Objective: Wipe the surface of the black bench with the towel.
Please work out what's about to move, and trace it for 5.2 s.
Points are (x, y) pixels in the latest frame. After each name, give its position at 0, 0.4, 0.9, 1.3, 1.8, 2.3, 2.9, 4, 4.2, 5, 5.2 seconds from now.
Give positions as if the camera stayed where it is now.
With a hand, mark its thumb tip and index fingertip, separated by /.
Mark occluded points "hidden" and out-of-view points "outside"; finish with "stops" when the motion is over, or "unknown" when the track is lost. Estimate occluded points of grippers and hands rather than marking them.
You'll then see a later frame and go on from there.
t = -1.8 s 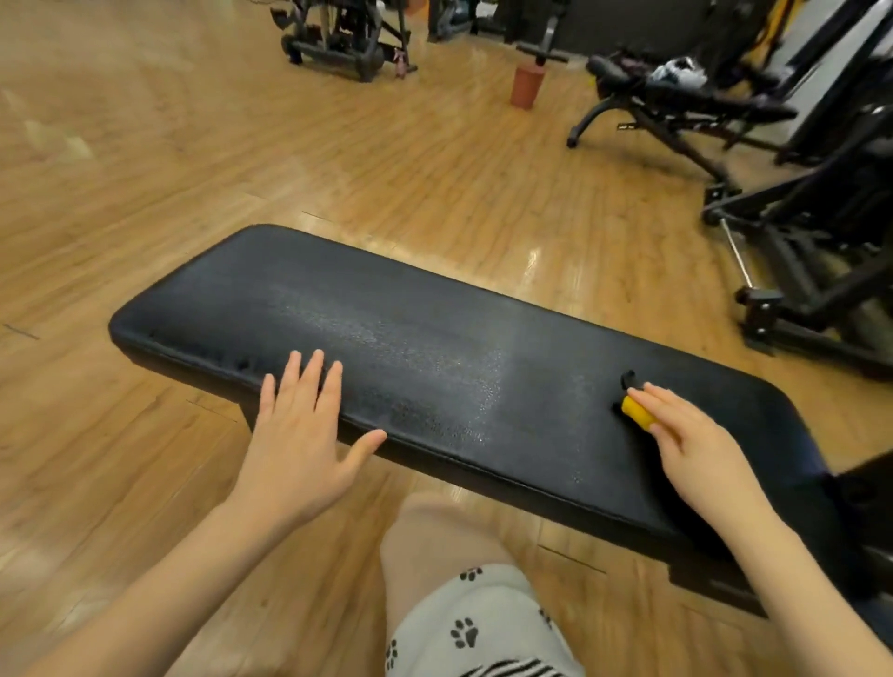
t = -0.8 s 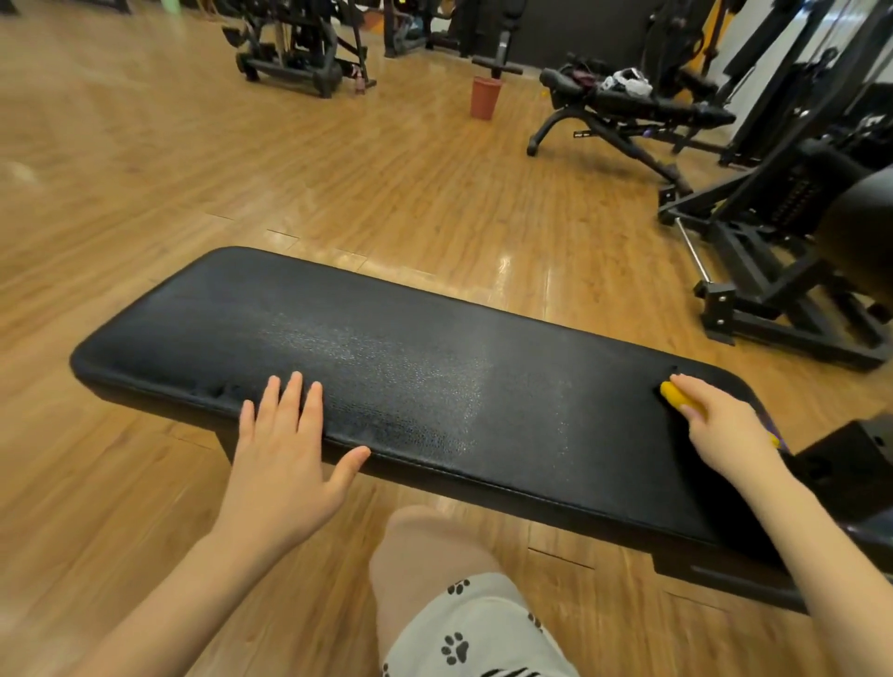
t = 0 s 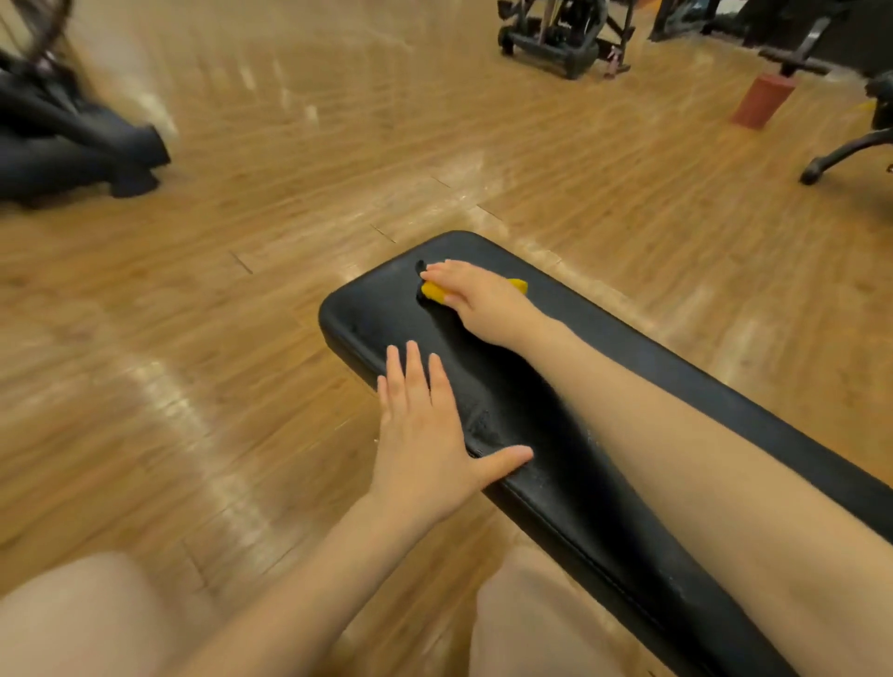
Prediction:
yellow towel with black trim: (446, 290) (424, 261) (698, 422) outside outside outside (693, 377) (529, 283) (639, 337) (470, 256) (466, 228)
left hand: (530, 441)/(428, 335) (525, 439)/(428, 334) (515, 433)/(445, 349) (532, 478)/(481, 415) (555, 488)/(499, 431) (550, 497)/(513, 430) (522, 431)/(481, 357) (461, 376)/(425, 351) (465, 372)/(425, 341) (456, 382)/(428, 328) (451, 396)/(430, 348)
right hand: (447, 292)/(425, 266) (427, 261)/(407, 239) (709, 425)/(687, 381) outside outside outside (671, 372)/(680, 342) (530, 288)/(516, 259) (645, 345)/(634, 315) (467, 258)/(450, 236) (462, 232)/(454, 221)

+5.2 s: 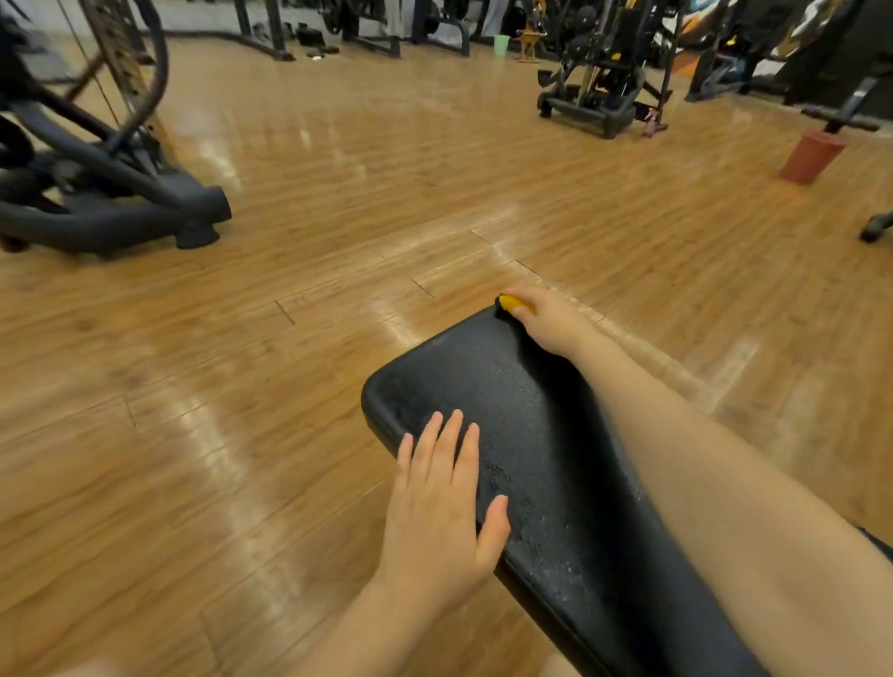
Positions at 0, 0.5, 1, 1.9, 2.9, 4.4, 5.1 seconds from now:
yellow towel with black trim: (513, 303) (644, 379) (551, 317) (690, 415) (812, 492) (842, 511) outside
left hand: (499, 498)/(476, 437) (494, 495)/(470, 437) (496, 495)/(473, 435) (491, 490)/(465, 438) (528, 506)/(477, 414) (619, 533)/(581, 442) (785, 659)/(728, 524)
right hand: (510, 307)/(501, 295) (636, 378)/(633, 389) (547, 323)/(539, 307) (674, 405)/(656, 400) (792, 497)/(760, 463) (835, 512)/(807, 494) outside

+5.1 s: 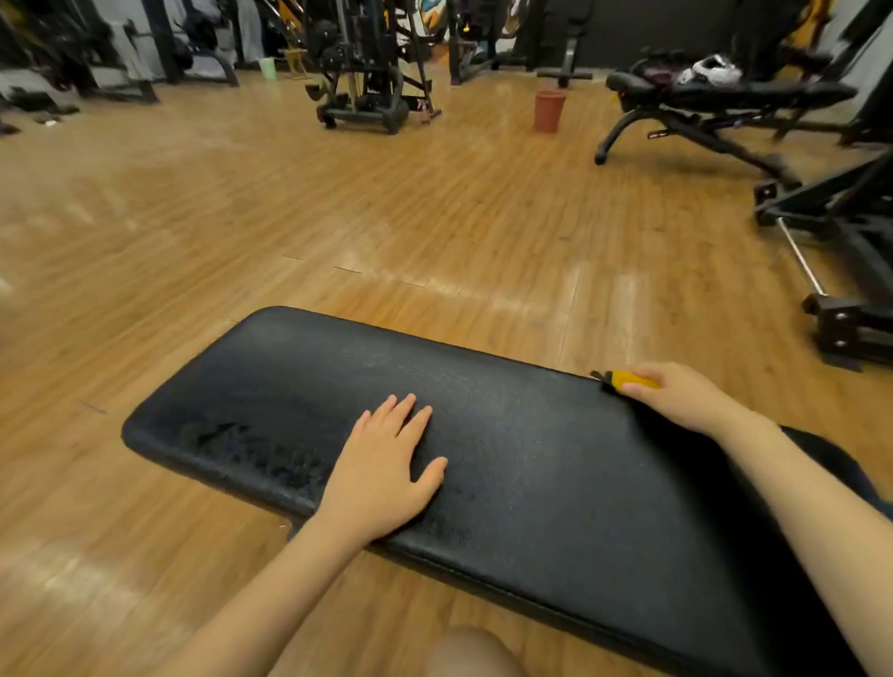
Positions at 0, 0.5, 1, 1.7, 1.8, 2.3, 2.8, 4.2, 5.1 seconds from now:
yellow towel with black trim: (633, 381) (535, 363) (715, 405) (759, 418) (767, 421) (689, 401) (865, 460) outside outside
left hand: (441, 457)/(428, 396) (449, 459)/(429, 404) (450, 462)/(425, 412) (448, 463)/(428, 408) (449, 463)/(427, 411) (448, 465)/(426, 412) (450, 461)/(422, 417) (442, 464)/(428, 415) (442, 470)/(443, 409)
right hand: (620, 386)/(615, 386) (527, 365)/(522, 357) (695, 408)/(690, 405) (733, 421)/(726, 408) (752, 425)/(743, 407) (675, 402)/(669, 391) (850, 453)/(839, 448) outside outside

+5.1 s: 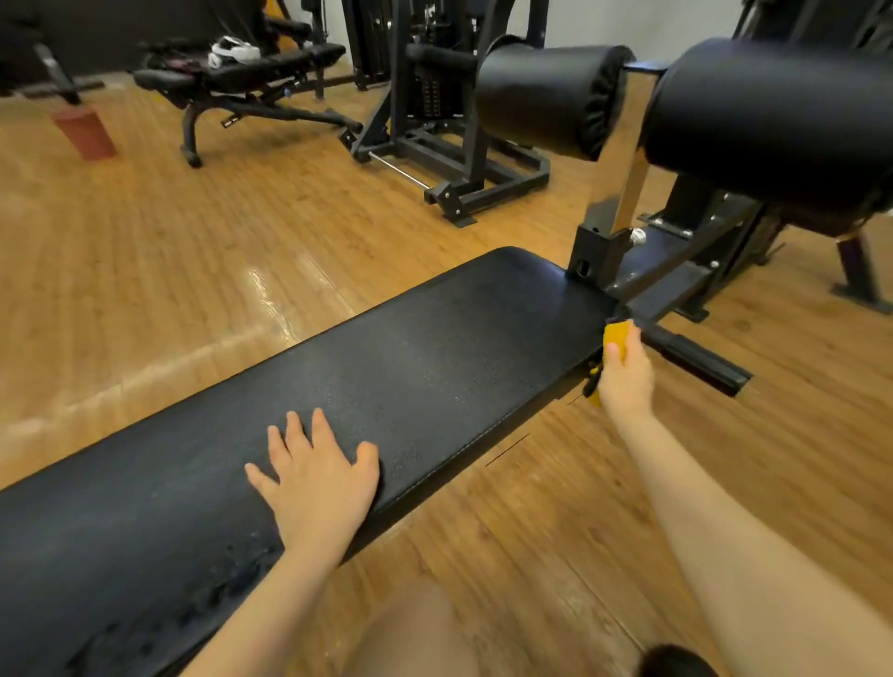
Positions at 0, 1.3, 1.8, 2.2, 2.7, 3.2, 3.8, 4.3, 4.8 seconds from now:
yellow towel with black trim: (614, 345) (595, 352) (532, 387) (499, 436) (541, 390) (523, 401) (434, 447) (330, 529) (343, 523)
left hand: (356, 435)/(309, 401) (371, 463)/(334, 408) (367, 457)/(336, 409) (367, 462)/(337, 408) (368, 462)/(336, 409) (372, 463)/(334, 410) (344, 450)/(334, 413) (238, 605)/(215, 546) (145, 674)/(127, 568)
right hand: (615, 340)/(632, 317) (600, 342)/(594, 317) (518, 387)/(515, 358) (469, 426)/(460, 398) (519, 377)/(506, 360) (505, 397)/(490, 374) (433, 444)/(415, 422) (271, 553)/(270, 532) (321, 561)/(285, 517)

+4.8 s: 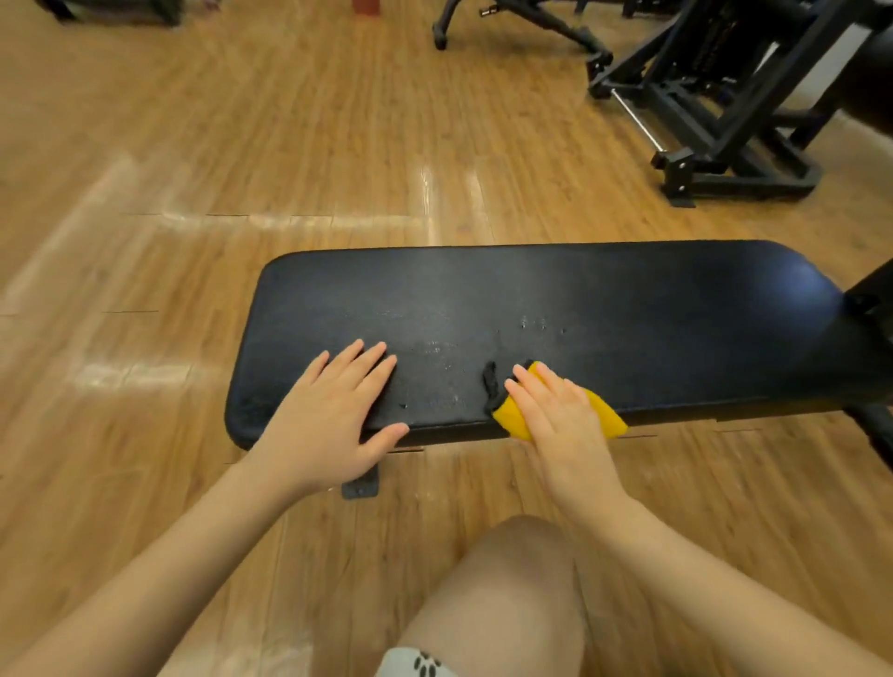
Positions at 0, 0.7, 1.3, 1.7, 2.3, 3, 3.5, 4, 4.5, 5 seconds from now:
yellow towel with black trim: (553, 406) (502, 407) (385, 411) (371, 410) (239, 399) (241, 358) (247, 349) (264, 273) (239, 381) (245, 434)
left hand: (411, 421)/(397, 347) (513, 454)/(511, 406) (401, 445)/(402, 387) (372, 441)/(395, 385) (233, 381)/(232, 364) (230, 328)/(247, 322) (275, 344)/(266, 350) (284, 265)/(275, 289) (253, 376)/(254, 393) (254, 428)/(241, 416)
right hand: (521, 424)/(508, 376) (500, 457)/(480, 365) (575, 356)/(572, 325) (498, 346)/(501, 313) (468, 342)/(466, 307) (447, 346)/(446, 310) (457, 346)/(448, 317) (458, 346)/(449, 316) stops

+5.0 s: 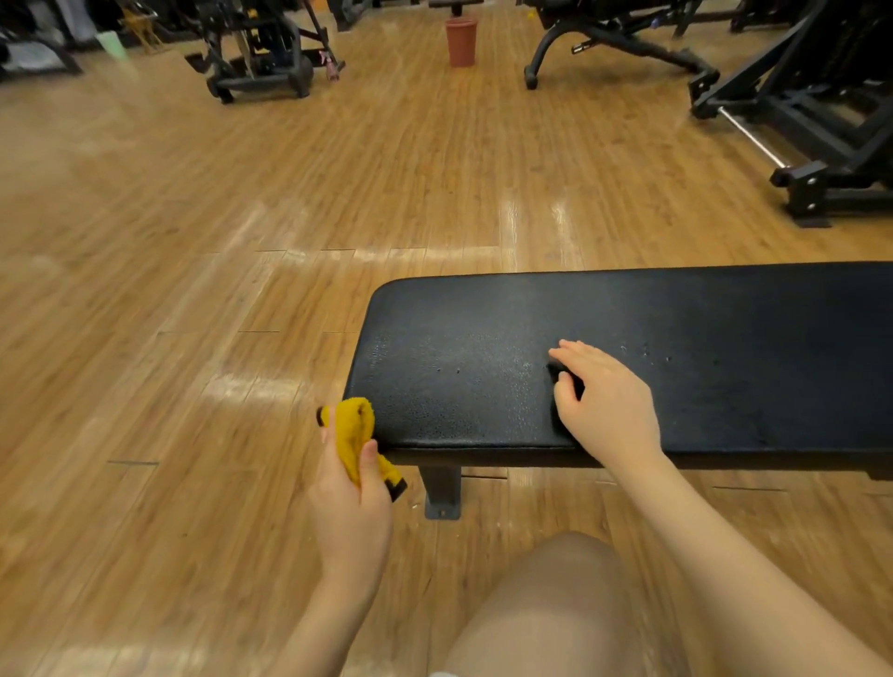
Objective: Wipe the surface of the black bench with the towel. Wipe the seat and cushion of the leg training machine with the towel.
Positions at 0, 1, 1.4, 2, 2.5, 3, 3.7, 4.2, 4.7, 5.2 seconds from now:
yellow towel with black trim: (359, 438) (671, 332) (688, 386) (480, 338) (621, 351) (820, 403) hidden hidden hidden hidden
left hand: (369, 432)/(353, 422) (475, 410)/(447, 357) (469, 407)/(445, 369) (467, 455)/(389, 361) (466, 430)/(395, 360) (646, 413)/(589, 363) (884, 550)/(760, 476) unknown
right hand: (562, 371)/(550, 345) (653, 345)/(656, 314) (684, 410)/(668, 371) (454, 357)/(444, 324) (591, 369)/(583, 329) (789, 435)/(784, 390) unknown

